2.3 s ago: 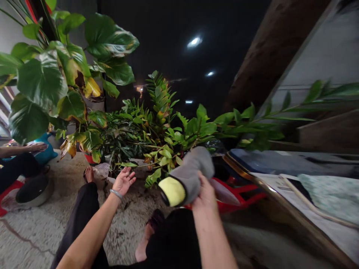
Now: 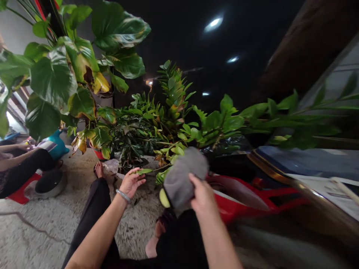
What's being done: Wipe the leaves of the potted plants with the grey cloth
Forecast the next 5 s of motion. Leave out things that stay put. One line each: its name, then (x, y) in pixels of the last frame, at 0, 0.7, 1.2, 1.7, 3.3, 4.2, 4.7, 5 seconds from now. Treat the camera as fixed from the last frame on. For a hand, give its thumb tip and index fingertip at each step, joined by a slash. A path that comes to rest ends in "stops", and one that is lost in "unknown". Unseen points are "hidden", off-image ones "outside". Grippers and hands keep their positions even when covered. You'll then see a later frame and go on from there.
grey cloth with yellow lining: (183, 179) (163, 208) (168, 174) (166, 178) (134, 150) (130, 165) (141, 176) (131, 178)
left hand: (140, 175)/(138, 170) (139, 174)/(137, 168) (136, 175)/(134, 170) (133, 174)/(131, 169) (118, 164)/(125, 163) unknown
right hand: (187, 177)/(188, 177) (169, 190)/(169, 189) (174, 177)/(174, 174) (167, 180)/(168, 177) (133, 154)/(134, 152) (130, 164)/(128, 162) (134, 157)/(133, 157) (124, 167)/(124, 169)

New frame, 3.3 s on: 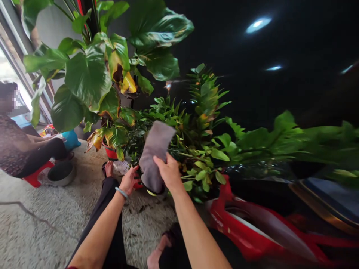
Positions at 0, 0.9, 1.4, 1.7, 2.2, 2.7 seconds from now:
grey cloth with yellow lining: (155, 157) (152, 173) (165, 187) (149, 186) (148, 196) (157, 219)
right hand: (155, 160)/(155, 158) (153, 172)/(149, 168) (159, 165)/(155, 164) (142, 173)/(141, 174) (144, 180)/(145, 180) (161, 201)/(159, 196)

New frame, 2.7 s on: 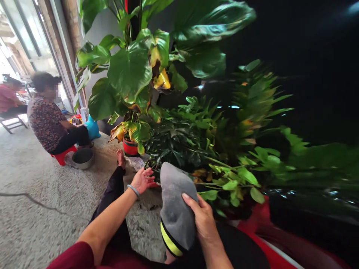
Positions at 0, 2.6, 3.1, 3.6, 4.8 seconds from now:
grey cloth with yellow lining: (177, 209) (192, 175) (179, 168) (178, 156) (182, 169)
left hand: (145, 167)/(152, 170) (164, 150)/(167, 152) unknown
right hand: (185, 194)/(181, 190) (207, 160)/(197, 162) (184, 159)/(177, 160) (181, 150)/(177, 147) (185, 165)/(181, 163)

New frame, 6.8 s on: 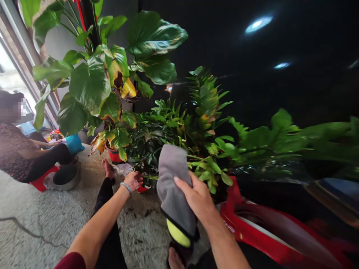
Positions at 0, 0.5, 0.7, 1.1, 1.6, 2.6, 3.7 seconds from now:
grey cloth with yellow lining: (176, 194) (189, 239) (189, 237) (188, 234) (194, 222) (254, 233) (148, 169)
left hand: (139, 172)/(139, 172) (145, 172)/(147, 171) (158, 179)/(161, 177) (157, 186)/(157, 180) (155, 184)/(154, 178) (155, 186)/(153, 181) (135, 167)/(144, 170)
right hand: (175, 178)/(173, 170) (210, 252)/(203, 238) unknown

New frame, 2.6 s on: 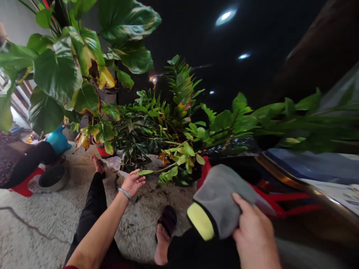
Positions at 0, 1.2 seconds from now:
grey cloth with yellow lining: (219, 202) (129, 160)
left hand: (140, 175)/(139, 171) (121, 160)/(130, 161)
right hand: (228, 190)/(233, 190) (130, 153)/(131, 151)

